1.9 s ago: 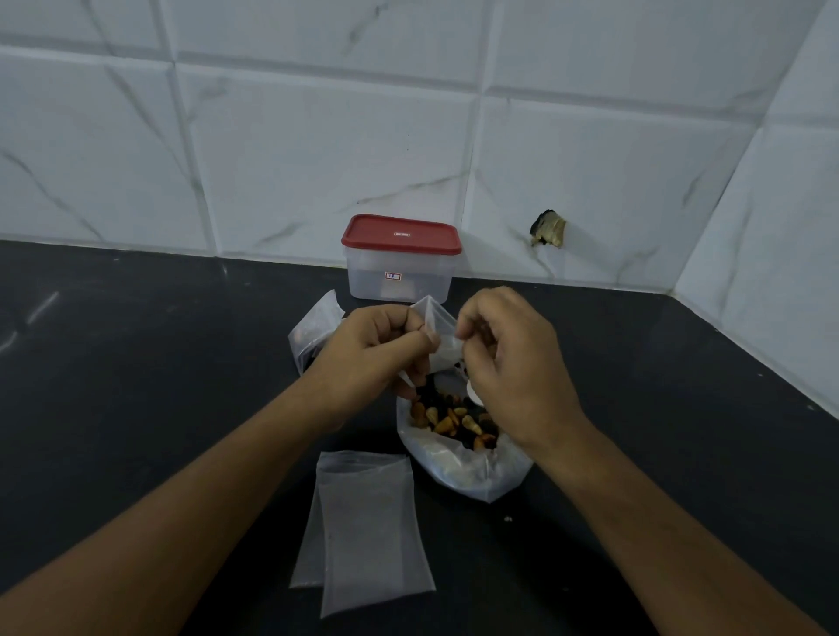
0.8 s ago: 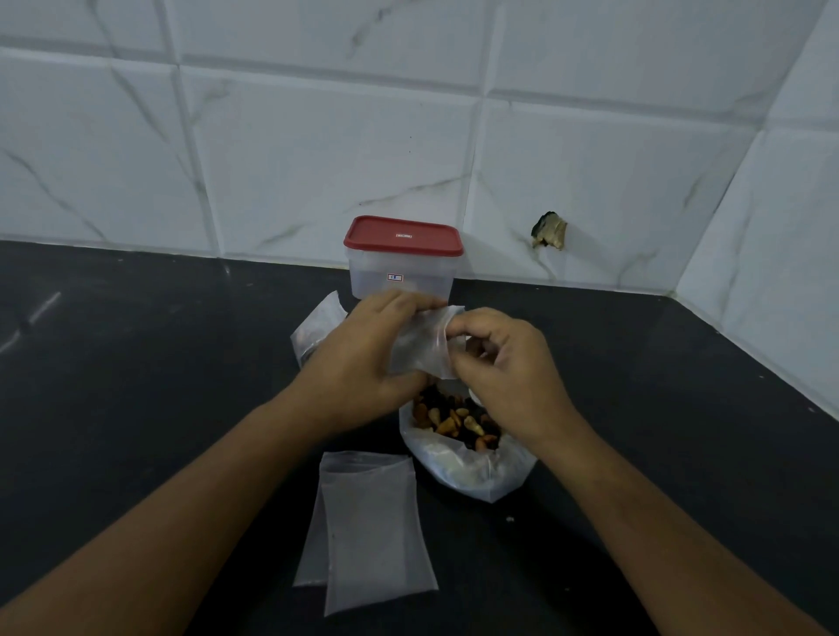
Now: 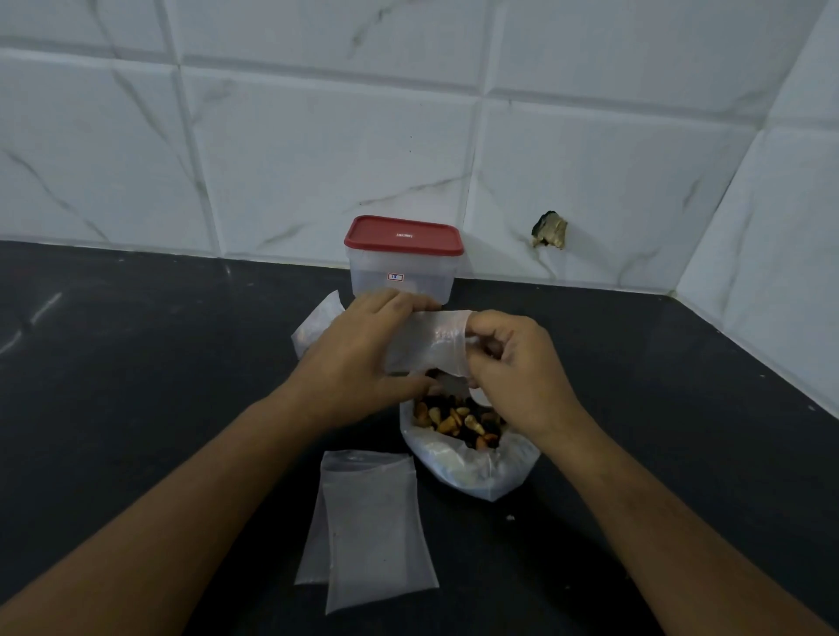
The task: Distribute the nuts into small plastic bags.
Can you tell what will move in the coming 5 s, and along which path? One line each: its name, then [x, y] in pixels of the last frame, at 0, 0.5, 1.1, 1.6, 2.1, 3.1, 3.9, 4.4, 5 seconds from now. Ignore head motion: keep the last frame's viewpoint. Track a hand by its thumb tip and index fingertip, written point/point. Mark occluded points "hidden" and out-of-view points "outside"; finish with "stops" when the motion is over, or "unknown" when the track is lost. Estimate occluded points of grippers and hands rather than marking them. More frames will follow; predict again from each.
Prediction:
small clear zip bag: [430, 342] [423, 357] [413, 339] [412, 351] [408, 351] [407, 351] [403, 347] [396, 332] [403, 347]
white plastic measuring spoon: [478, 396] [478, 396] [478, 396] [498, 386] [488, 372] [487, 355] [494, 367] [514, 331] [510, 365]
large plastic bag of mixed nuts: [464, 428] [464, 428] [464, 428] [464, 428] [464, 428] [464, 428] [471, 417] [473, 390] [470, 400]
left hand: [436, 383]/[439, 303] [454, 391]/[455, 312] [446, 361]/[433, 311] [445, 366]/[433, 331] [445, 362]/[432, 331] [437, 359]/[426, 334] [431, 360]/[418, 341] [422, 342]/[415, 325] [428, 362]/[423, 342]
right hand: [466, 348]/[445, 347] [431, 347]/[431, 352] [487, 309]/[490, 317] [508, 363]/[537, 382] [513, 375]/[525, 365] [488, 331]/[479, 342] [501, 370]/[507, 368] [511, 337]/[523, 319] [514, 364]/[505, 355]

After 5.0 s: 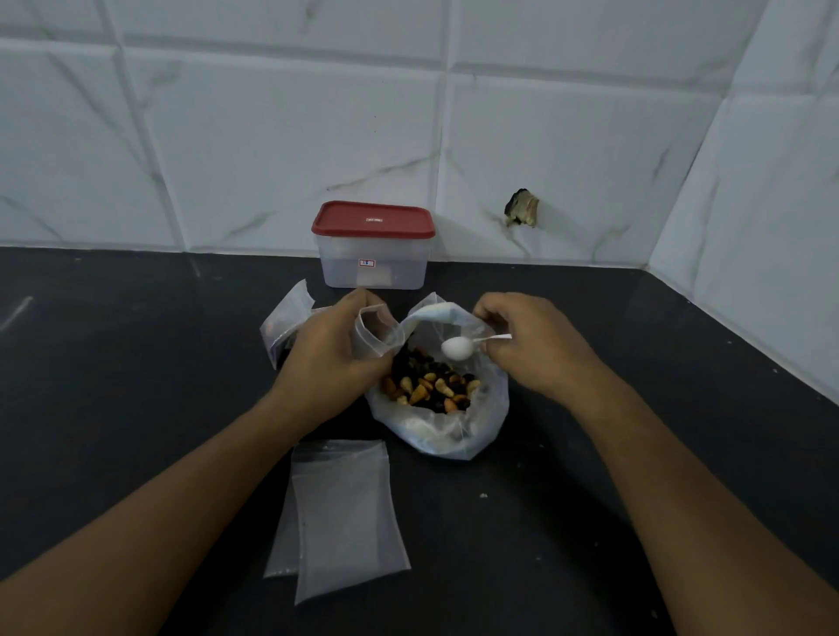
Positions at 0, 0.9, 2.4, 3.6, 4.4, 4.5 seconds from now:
white plastic measuring spoon: [472, 344] [468, 348] [438, 319] [455, 326] [447, 340] [445, 342]
right hand: [485, 344]/[475, 335] [488, 338]/[486, 330] [448, 327]/[438, 317] [460, 314]/[457, 321] [456, 322]/[454, 329] [455, 324]/[453, 325]

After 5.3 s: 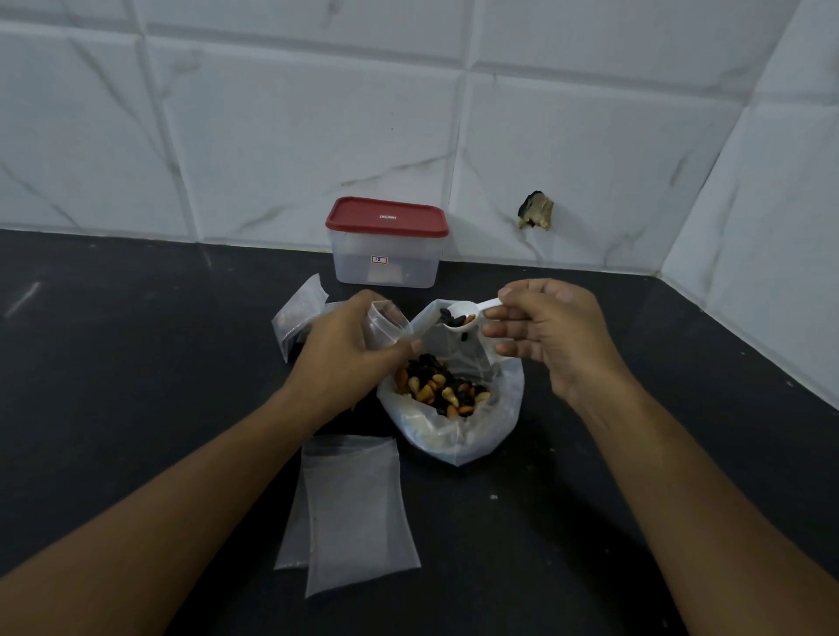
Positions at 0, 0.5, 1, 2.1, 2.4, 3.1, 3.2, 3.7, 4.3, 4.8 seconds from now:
white plastic measuring spoon: [472, 313] [420, 321] [400, 332] [490, 350] [482, 361] [466, 355] [466, 361] [461, 350] [458, 317] [416, 327]
right hand: [502, 295]/[498, 294] [442, 310]/[441, 307] [424, 339]/[409, 332] [505, 316]/[495, 330] [488, 324]/[481, 339] [482, 329]/[473, 338] [482, 331]/[474, 342] [481, 327]/[469, 330] [490, 301]/[480, 300] [436, 327]/[422, 317]

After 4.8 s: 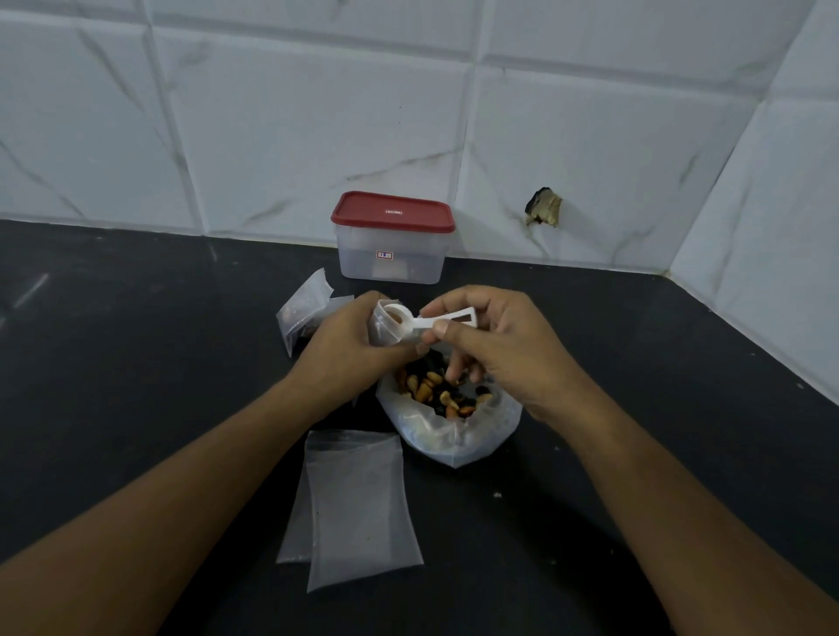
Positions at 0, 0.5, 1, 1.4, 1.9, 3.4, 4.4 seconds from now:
white plastic measuring spoon: [421, 323] [428, 307] [470, 309] [464, 340] [453, 343] [436, 294] [443, 293]
left hand: [429, 341]/[407, 318] [425, 338]/[407, 308] [410, 342]/[401, 319] [405, 337]/[398, 318] [405, 335]/[399, 315] [421, 339]/[408, 312] [421, 337]/[406, 313]
right hand: [441, 323]/[428, 313] [449, 314]/[439, 301] [491, 303]/[482, 302] [474, 335]/[461, 333] [473, 336]/[460, 336] [470, 303]/[456, 293] [468, 300]/[456, 287]

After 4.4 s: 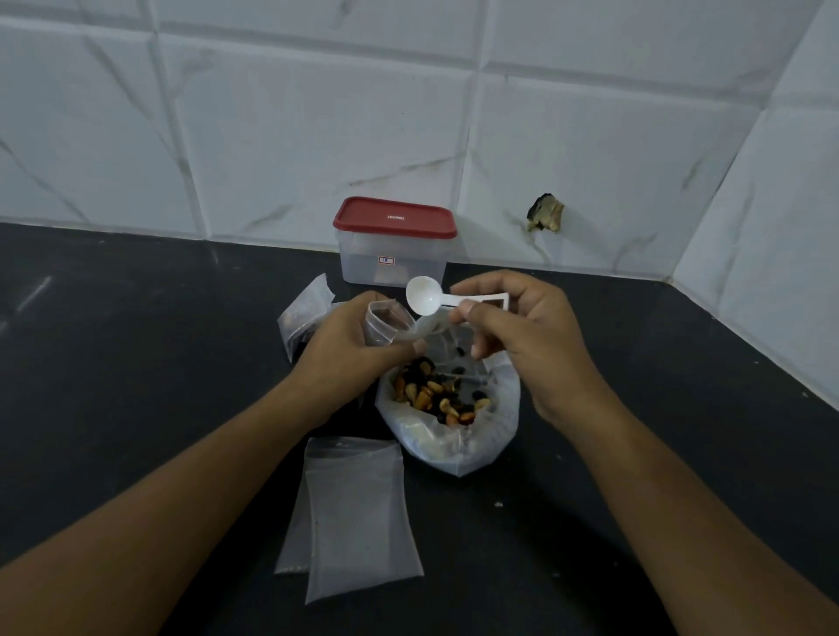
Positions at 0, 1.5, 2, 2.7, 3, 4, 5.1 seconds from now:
small clear zip bag: [387, 324] [382, 325] [382, 323] [382, 324] [382, 323] [385, 324] [377, 349]
white plastic measuring spoon: [444, 299] [450, 351] [442, 351] [450, 349] [453, 344] [452, 301] [446, 364]
left hand: [423, 344]/[407, 319] [408, 338]/[402, 321] [404, 337]/[398, 317] [406, 336]/[400, 318] [407, 336]/[401, 317] [423, 336]/[404, 319] [376, 302]/[390, 315]
right hand: [469, 307]/[457, 294] [460, 347]/[453, 347] [451, 349]/[442, 348] [470, 338]/[460, 338] [480, 332]/[467, 329] [476, 303]/[467, 295] [448, 305]/[460, 320]

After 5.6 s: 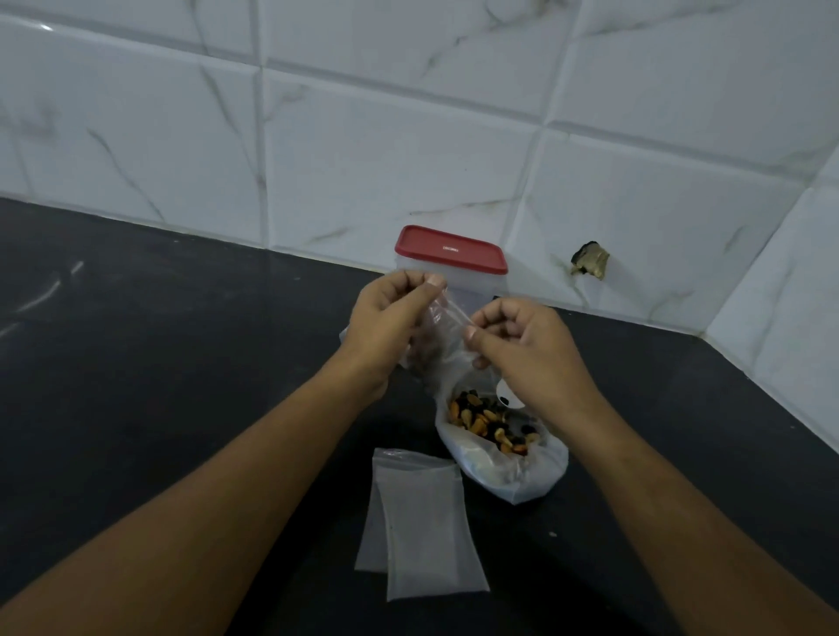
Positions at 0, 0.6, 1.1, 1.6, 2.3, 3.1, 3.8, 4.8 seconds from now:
small clear zip bag: [437, 341] [392, 362] [458, 325] [449, 321] [508, 331] [494, 342] [491, 351] [486, 363]
left hand: [436, 283]/[440, 298] [353, 234]/[365, 257] [450, 288]/[454, 299] [445, 291]/[449, 294] [478, 334]/[479, 322] [465, 321]/[471, 315] [464, 318]/[468, 316] [474, 328]/[476, 332]
right hand: [467, 331]/[466, 332] [425, 352]/[424, 352] [484, 304]/[481, 308] [462, 370]/[468, 370] [521, 325]/[518, 320] [517, 327]/[512, 327] [520, 325]/[520, 322] [500, 337]/[502, 331]

